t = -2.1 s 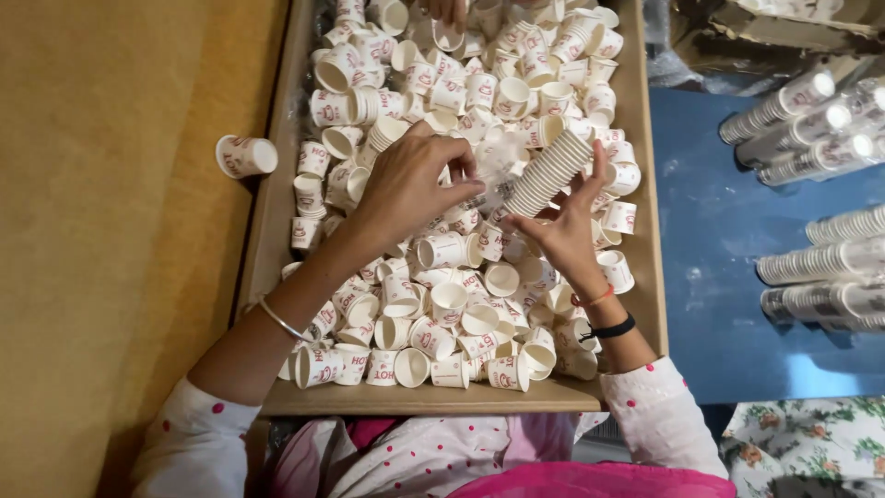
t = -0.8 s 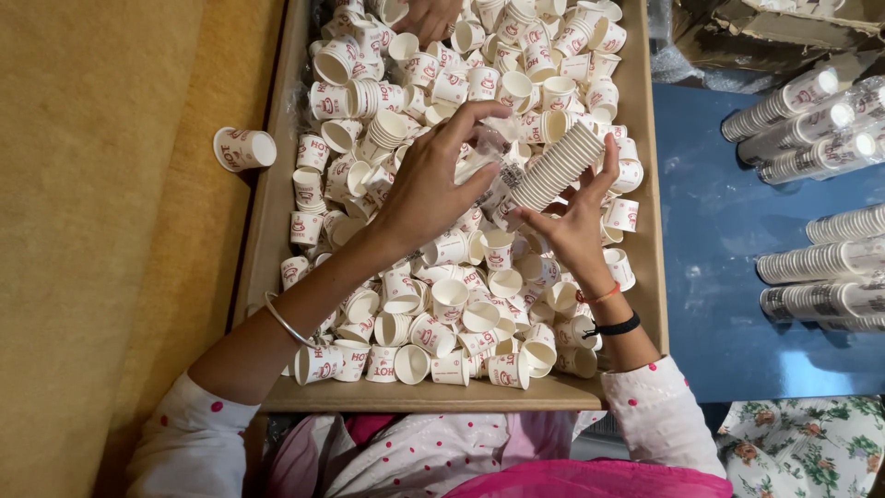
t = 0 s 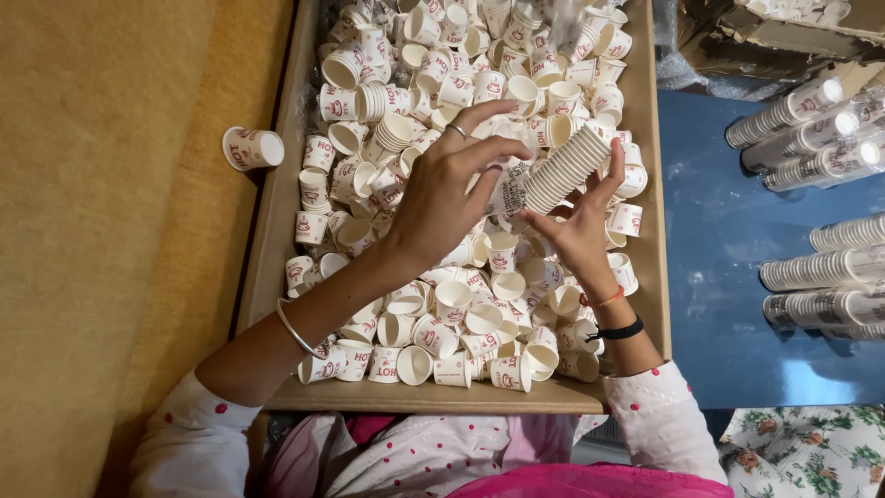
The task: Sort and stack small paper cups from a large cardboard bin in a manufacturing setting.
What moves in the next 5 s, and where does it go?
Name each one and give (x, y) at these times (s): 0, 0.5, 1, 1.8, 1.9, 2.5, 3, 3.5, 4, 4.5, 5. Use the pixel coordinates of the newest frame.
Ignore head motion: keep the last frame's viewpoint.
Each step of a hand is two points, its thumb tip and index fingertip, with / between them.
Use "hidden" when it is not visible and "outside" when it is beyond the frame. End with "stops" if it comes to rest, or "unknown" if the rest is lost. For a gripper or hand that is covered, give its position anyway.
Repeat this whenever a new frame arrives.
tall stack of paper cups: (561, 173) (564, 172) (568, 172) (612, 183) (621, 183) (610, 193) (615, 208) (619, 213) (609, 213) (589, 216) (558, 209)
clear printed plastic sleeve: (509, 183) (514, 197) (505, 200) (508, 197) (489, 114) (440, 150) (440, 149) (443, 143) (438, 156) (437, 161) (421, 166)
left hand: (494, 170)/(528, 156) (504, 180)/(523, 175) (534, 200)/(536, 176) (514, 200)/(530, 194) (511, 190)/(527, 191) (473, 178)/(511, 164) (479, 184)/(518, 165) (484, 178)/(522, 160) (487, 198)/(533, 168) (481, 207)/(537, 159) (475, 201)/(533, 153)
right hand: (517, 214)/(618, 137) (533, 211)/(621, 136) (535, 211)/(621, 135) (554, 208)/(687, 202) (560, 203)/(704, 209) (547, 216)/(701, 219) (549, 222)/(709, 250) (551, 218)/(716, 254) (543, 222)/(695, 250) (540, 216)/(651, 233) (539, 220)/(635, 247)

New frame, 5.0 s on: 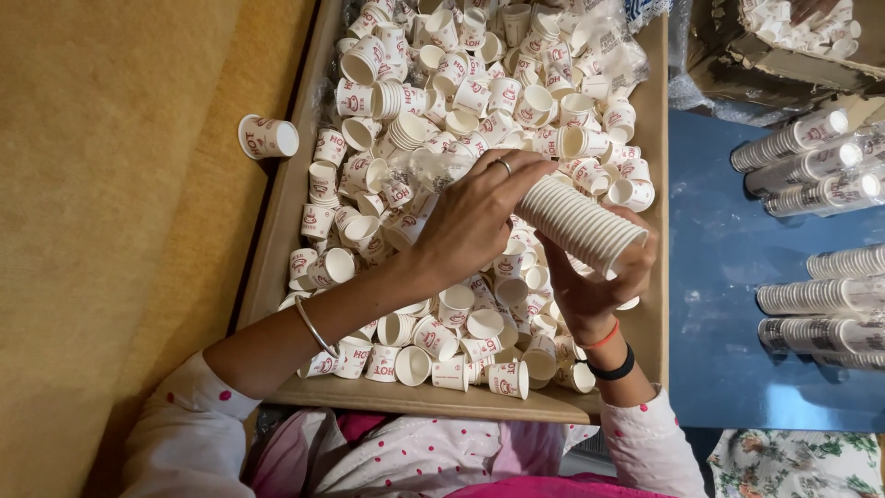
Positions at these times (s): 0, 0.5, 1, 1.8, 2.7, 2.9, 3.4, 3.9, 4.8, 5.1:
tall stack of paper cups: (570, 219) (546, 211) (550, 204) (530, 196) (541, 242) (548, 235) (544, 235) (543, 245) (548, 214) (550, 227)
clear printed plastic sleeve: (436, 169) (440, 170) (454, 169) (468, 153) (533, 242) (548, 235) (544, 238) (543, 248) (548, 214) (550, 227)
left hand: (486, 206)/(547, 162) (483, 200)/(540, 159) (486, 197)/(528, 150) (502, 204)/(556, 181) (588, 271)/(635, 235) (568, 281)/(600, 192) (554, 264)/(583, 199) (560, 270)/(564, 218) (525, 162)/(509, 182) (528, 163)/(520, 156)
right hand: (548, 228)/(647, 259) (536, 235)/(568, 217) (547, 235)/(573, 223) (537, 237)/(542, 231) (559, 252)/(550, 231) (600, 248)/(594, 200) (595, 225)/(588, 217) (592, 244)/(574, 237) (534, 238)/(581, 186) (523, 246)/(558, 200)

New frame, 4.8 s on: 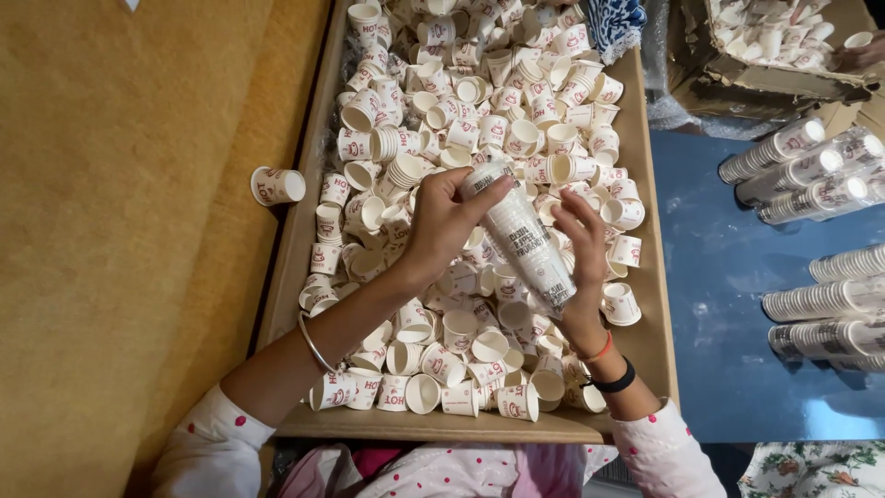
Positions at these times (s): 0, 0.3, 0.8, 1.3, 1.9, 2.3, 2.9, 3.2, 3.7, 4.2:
tall stack of paper cups: (520, 235) (524, 247) (528, 260) (544, 271) (872, 382) (802, 359) stops
clear printed plastic sleeve: (520, 235) (524, 247) (528, 260) (544, 271) (872, 382) (802, 359) stops
stack of paper cups: hidden hidden hidden hidden hidden hidden hidden hidden (455, 235) (471, 182)
left hand: (504, 188)/(493, 207) (506, 189)/(501, 182) (511, 201)/(508, 197) (525, 217)/(524, 218) (507, 196)/(496, 177) (507, 200)/(499, 182) (505, 191)/(504, 177) (489, 173)/(477, 158) (451, 258)/(453, 208) (471, 212)/(465, 165)
right hand: (520, 258)/(557, 206) (511, 266)/(538, 221) (509, 268)/(542, 224) (503, 275)/(546, 226) (815, 367)/(883, 392) (776, 362)/(799, 377) (818, 403)/(816, 400) (637, 216)/(650, 198) (478, 268)/(476, 238) (532, 234)/(545, 180)

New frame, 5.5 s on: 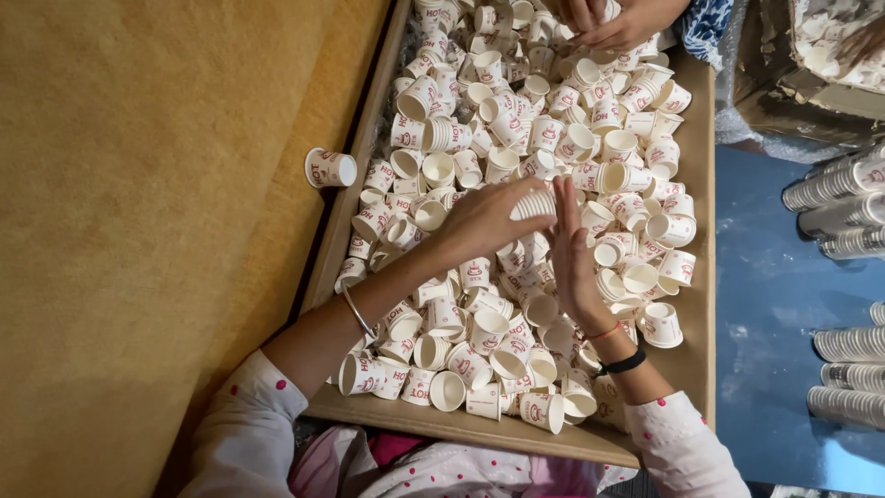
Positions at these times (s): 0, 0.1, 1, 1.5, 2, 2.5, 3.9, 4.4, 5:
stack of paper cups: (528, 208) (515, 158) (529, 166) (538, 177) (532, 229) (538, 264) (520, 189) (534, 195) (550, 218)
short stack of paper cups: hidden hidden hidden hidden hidden hidden hidden (530, 241) (599, 210)
left hand: (552, 227)/(541, 180) (543, 176)/(525, 143) (559, 175)/(549, 136) (566, 185)/(555, 148) (542, 262)/(550, 214) (565, 298)/(573, 244) (544, 160)/(544, 148) (557, 162)/(559, 147) (579, 235)/(574, 175)
right hand: (585, 228)/(568, 180) (584, 215)/(586, 170) (532, 208)/(542, 154) (541, 224)/(540, 195) (591, 222)/(598, 203) (540, 258)/(563, 210) (478, 342)/(467, 328) (529, 261)/(536, 250) (620, 220)/(602, 234)

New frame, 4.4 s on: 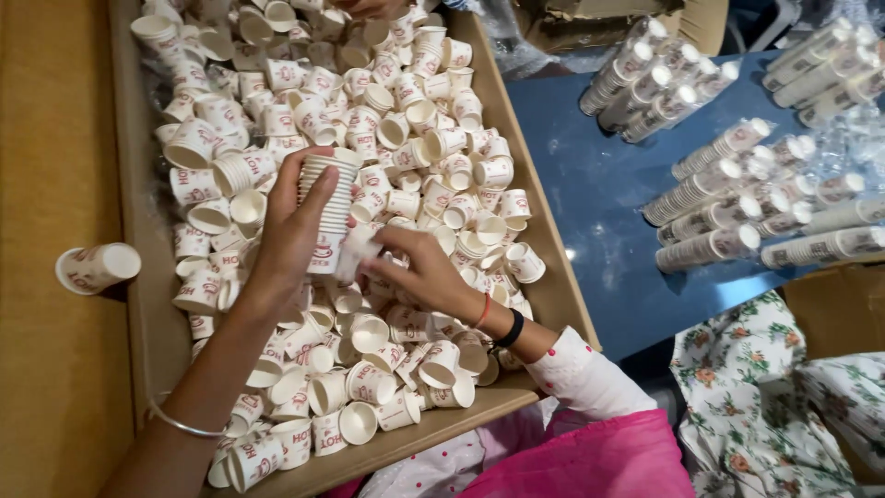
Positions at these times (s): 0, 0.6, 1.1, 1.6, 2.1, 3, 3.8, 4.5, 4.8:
stack of paper cups: (329, 210) (361, 224) (369, 215) (336, 212) (340, 206) (382, 264) (430, 231) (585, 273) (622, 271)
short stack of paper cups: (358, 252) (410, 194) hidden hidden hidden hidden hidden hidden hidden
short stack of paper cups: hidden hidden hidden (334, 293) (359, 296) hidden hidden hidden hidden
left hand: (331, 171)/(333, 153) (392, 229)/(366, 173) (396, 232)/(383, 163) (331, 168)/(328, 137) (310, 172)/(331, 150) (403, 260)/(411, 231) (414, 225)/(409, 196) (514, 330)/(519, 328) (470, 334)/(468, 327)
right hand: (364, 272)/(370, 257) (430, 196)/(424, 214) (406, 222)/(399, 202) (375, 335)/(342, 264) (375, 287)/(356, 253) (399, 248)/(394, 180) (411, 286)/(456, 182) (538, 293)/(642, 287) (569, 284)/(691, 289)

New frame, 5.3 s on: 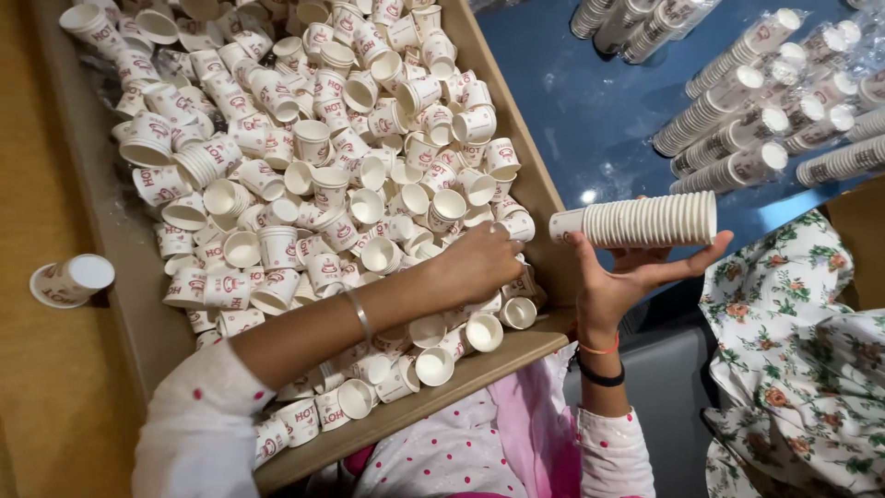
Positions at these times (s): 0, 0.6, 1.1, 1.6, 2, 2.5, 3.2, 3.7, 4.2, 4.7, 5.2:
stack of paper cups: (633, 221) (629, 220) (618, 224) (608, 230) (597, 231) (574, 250) (541, 227) (383, 198) (335, 165) (362, 174) (377, 163)
clear printed plastic sleeve: hidden hidden hidden hidden hidden hidden hidden (292, 210) (280, 215) (328, 267) (344, 317)
left hand: (498, 271)/(501, 270) (451, 322)/(419, 292) (540, 154)/(522, 118) (482, 217)/(465, 185) (467, 256)/(443, 209) (219, 111)/(203, 114) (218, 131)/(214, 131) (263, 194)/(256, 171) (233, 176)/(243, 174) (290, 234)/(270, 232) (360, 278)/(338, 248)
right hand: (574, 234)/(715, 241) (574, 235)/(707, 243) (564, 251)/(695, 235) (559, 253)/(685, 231) (546, 255)/(669, 228) (536, 262)/(633, 254) (519, 259)/(615, 204) (357, 242)/(429, 134) (331, 210)/(367, 100) (362, 211)/(370, 122) (378, 196)/(399, 109)

